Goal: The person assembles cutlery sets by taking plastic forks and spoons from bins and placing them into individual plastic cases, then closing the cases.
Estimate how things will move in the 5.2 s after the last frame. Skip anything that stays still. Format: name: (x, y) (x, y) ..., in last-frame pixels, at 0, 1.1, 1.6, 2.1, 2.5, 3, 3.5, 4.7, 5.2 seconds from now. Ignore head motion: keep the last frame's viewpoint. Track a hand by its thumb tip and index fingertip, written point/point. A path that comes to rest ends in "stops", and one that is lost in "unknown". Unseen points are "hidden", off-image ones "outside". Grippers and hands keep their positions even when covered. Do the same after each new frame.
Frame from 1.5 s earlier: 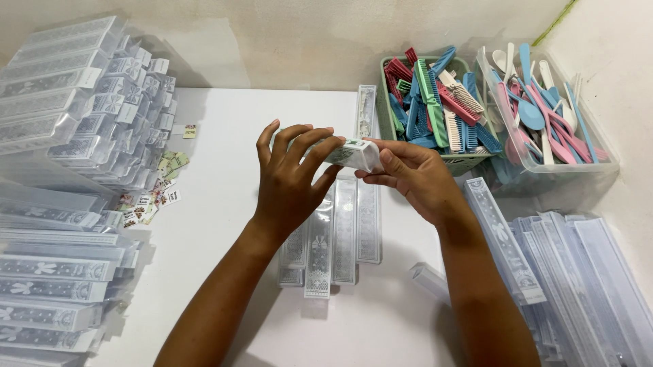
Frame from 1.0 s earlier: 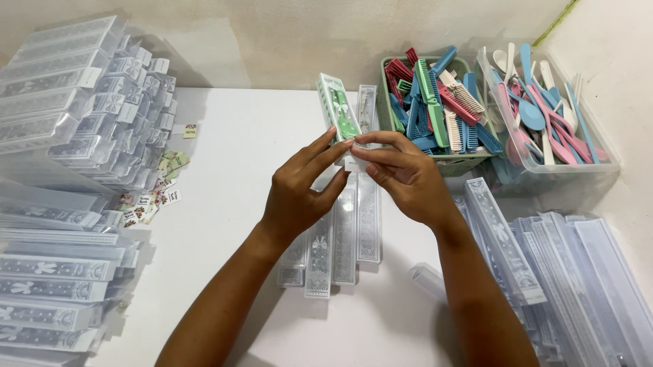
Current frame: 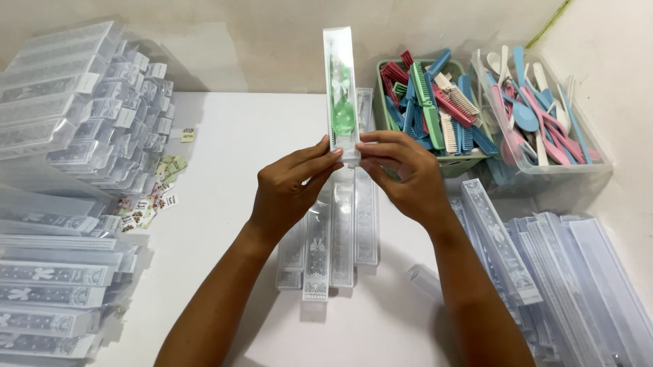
clear case with green cutlery: (342, 97) (346, 119) (351, 118) stops
clear printed case for pink cutlery: (317, 245) (317, 245) (317, 245) (317, 245) (325, 228) (328, 202) (342, 161) (342, 164) (330, 163)
empty clear printed case: (293, 236) (293, 236) (293, 236) (293, 236) (302, 219) (299, 204) (299, 239) stops
left hand: (338, 167)/(341, 149) (339, 155)/(342, 143) (337, 145)/(342, 131) (316, 209)/(309, 170) (320, 212)/(317, 177) (311, 187)/(309, 165) (330, 184)/(314, 156) (315, 185)/(321, 148) (325, 180)/(315, 147)
right hand: (362, 164)/(362, 146) (343, 153)/(362, 146) (350, 154)/(357, 140) (352, 153)/(349, 136) (319, 223)/(320, 178) (315, 200)/(338, 149) (333, 169)/(353, 119) (377, 170)/(383, 146) (508, 109)/(512, 103)

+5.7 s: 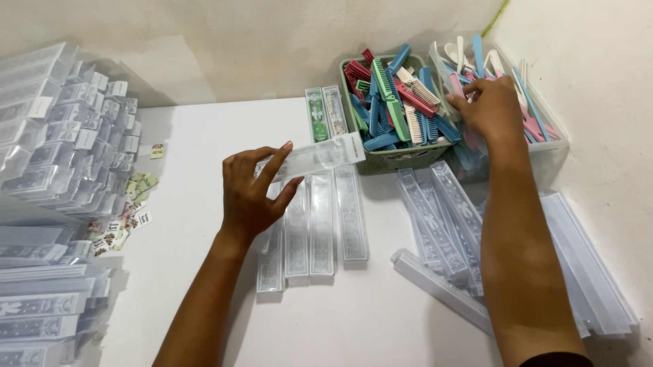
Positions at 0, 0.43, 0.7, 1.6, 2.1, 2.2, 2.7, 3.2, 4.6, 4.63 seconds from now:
clear printed case for pink cutlery: (306, 160) (307, 153) (306, 147) (276, 177) (278, 181) (271, 181) (270, 186) (266, 179) (272, 180) (272, 179)
pink plastic fork: (471, 94) (484, 59) (444, 76) (383, 155) (373, 177) (363, 180) (329, 178) (338, 162) (281, 179) (279, 177)
left hand: (300, 179)/(289, 145) (300, 166)/(295, 137) (306, 169)/(302, 127) (314, 180)/(300, 148) (317, 191)/(310, 156) (322, 195)/(318, 151) (322, 194)/(318, 160) (305, 190)/(306, 147) (310, 192)/(318, 151) (311, 191)/(319, 150)
right hand: (450, 100)/(467, 94) (486, 47)/(499, 50) (438, 74)/(431, 76) (378, 164)/(374, 153) (367, 185)/(356, 173) (368, 187)/(355, 177) (345, 184)/(378, 165) (384, 152)/(380, 136) (360, 147)/(350, 133) (363, 145)/(351, 132)

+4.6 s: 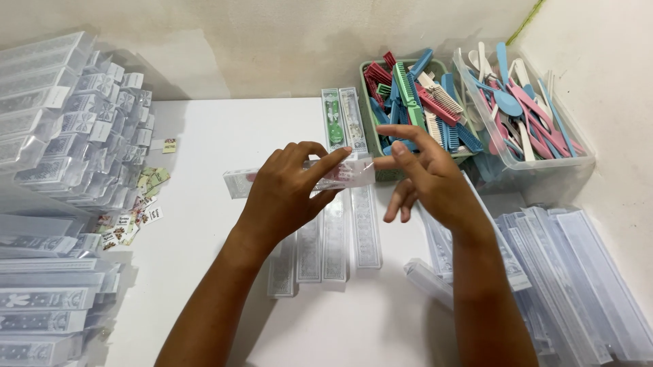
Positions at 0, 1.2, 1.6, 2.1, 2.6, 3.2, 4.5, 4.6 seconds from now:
clear printed case for pink cutlery: (300, 177) (301, 172) (292, 171) (290, 159) (292, 163) (291, 166) (295, 162) (294, 161)
pink plastic fork: (306, 176) (305, 170) (293, 168) (285, 155) (293, 158) stops
pink plastic fork: hidden (534, 108) (490, 92) (418, 150) (418, 154) (527, 98) hidden hidden
left hand: (336, 192)/(349, 151) (335, 185)/(347, 143) (330, 182)/(332, 131) (329, 173)/(323, 135) (337, 179)/(334, 135) (334, 177)/(330, 140) (338, 172)/(333, 136) (339, 172)/(334, 137)
right hand: (397, 148)/(382, 133) (529, 110)/(542, 103) (490, 93)/(486, 82) (424, 153)/(418, 146) (421, 154)/(420, 143) (539, 117)/(552, 106) (458, 125)/(463, 116) (457, 126)/(464, 119)

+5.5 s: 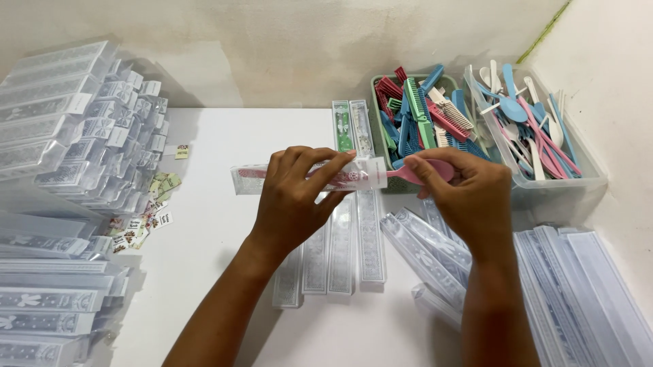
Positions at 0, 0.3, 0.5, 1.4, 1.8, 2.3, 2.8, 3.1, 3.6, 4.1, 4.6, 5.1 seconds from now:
clear printed case for pink cutlery: (309, 176) (307, 175) (309, 175) (356, 160) (364, 163) (337, 168) (340, 171) (340, 175) (330, 172) (324, 170) (333, 175) (327, 170)
pink plastic fork: (302, 174) (300, 173) (302, 175) (349, 163) (354, 169) (331, 172) (336, 174) (335, 177) (333, 173) (327, 170) (336, 175) (328, 170)
pink plastic spoon: (393, 173) (361, 176) (344, 176) (349, 164) (354, 170) (331, 173) (336, 175) (335, 178) (333, 174) (327, 171) (336, 176) (328, 172)
pink plastic chopstick: hidden hidden hidden hidden hidden hidden hidden (515, 123) (487, 106) (446, 182) (428, 176) (419, 165)
left hand: (349, 190)/(351, 152) (345, 188)/(350, 151) (347, 188)/(348, 151) (339, 181)/(334, 143) (352, 194)/(343, 146) (345, 184)/(335, 150) (346, 191)/(341, 152) (344, 192)/(340, 155) (347, 196)/(343, 138) (339, 189)/(343, 145) (347, 197)/(352, 152) (343, 190)/(347, 144)
right hand: (411, 160)/(413, 155) (412, 163)/(396, 152) (396, 173)/(403, 168) (422, 143)/(421, 145) (398, 157)/(415, 135) (511, 125)/(516, 121) (505, 135)/(511, 129) (514, 125)/(518, 118) (482, 104)/(474, 109) (438, 190)/(431, 171) (423, 178)/(430, 160) (435, 169)/(439, 157)

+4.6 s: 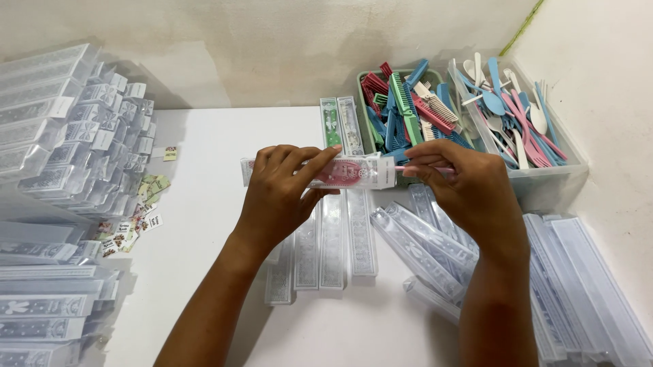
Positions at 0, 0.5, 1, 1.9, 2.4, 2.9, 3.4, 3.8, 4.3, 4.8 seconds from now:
pink plastic chopstick: (413, 169) (403, 158) (404, 155) (347, 154) (330, 161) (320, 167) (321, 166) hidden hidden hidden
pink plastic chopstick: hidden hidden hidden hidden hidden hidden hidden (546, 116) (532, 97) (476, 137)
right hand: (408, 171)/(414, 153) (419, 161)/(423, 150) (408, 160)/(427, 126) (397, 145)/(409, 125) (401, 138)/(405, 127) (403, 136)/(395, 131) (405, 135)/(392, 129) (540, 114)/(543, 114) (547, 102)/(549, 97) (545, 107)/(547, 111)

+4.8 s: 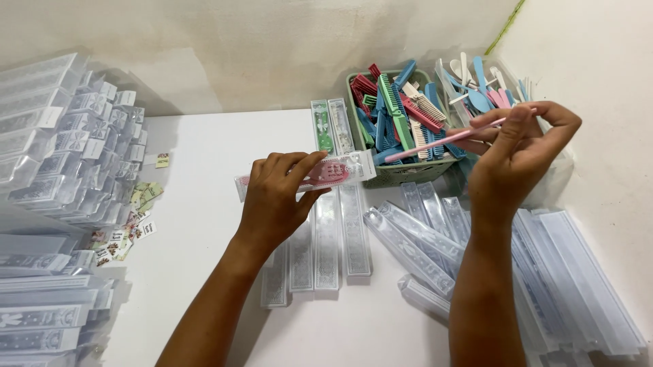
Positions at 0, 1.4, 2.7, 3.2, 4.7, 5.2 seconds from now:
clear printed case for pink cutlery: (308, 174) (307, 172) (317, 173) (320, 181) (310, 179) (305, 175)
pink plastic fork: (310, 174) (310, 172) (319, 173) (323, 182) (314, 179) (308, 176)
pink plastic spoon: (310, 175) (310, 172) (319, 174) (323, 183) (314, 179) (308, 177)
pink plastic chopstick: (459, 136) (414, 152) (391, 149) (359, 160) (317, 172) (311, 171)
left hand: (326, 193)/(323, 153) (328, 189)/(324, 149) (333, 193)/(330, 153) (337, 199)/(337, 160) (333, 195)/(334, 156) (320, 189)/(322, 146)
right hand: (523, 106)/(526, 110) (410, 149)/(404, 136) (401, 144)/(410, 120) (389, 148)/(402, 139) (397, 153)/(391, 124) (380, 159)/(385, 130)

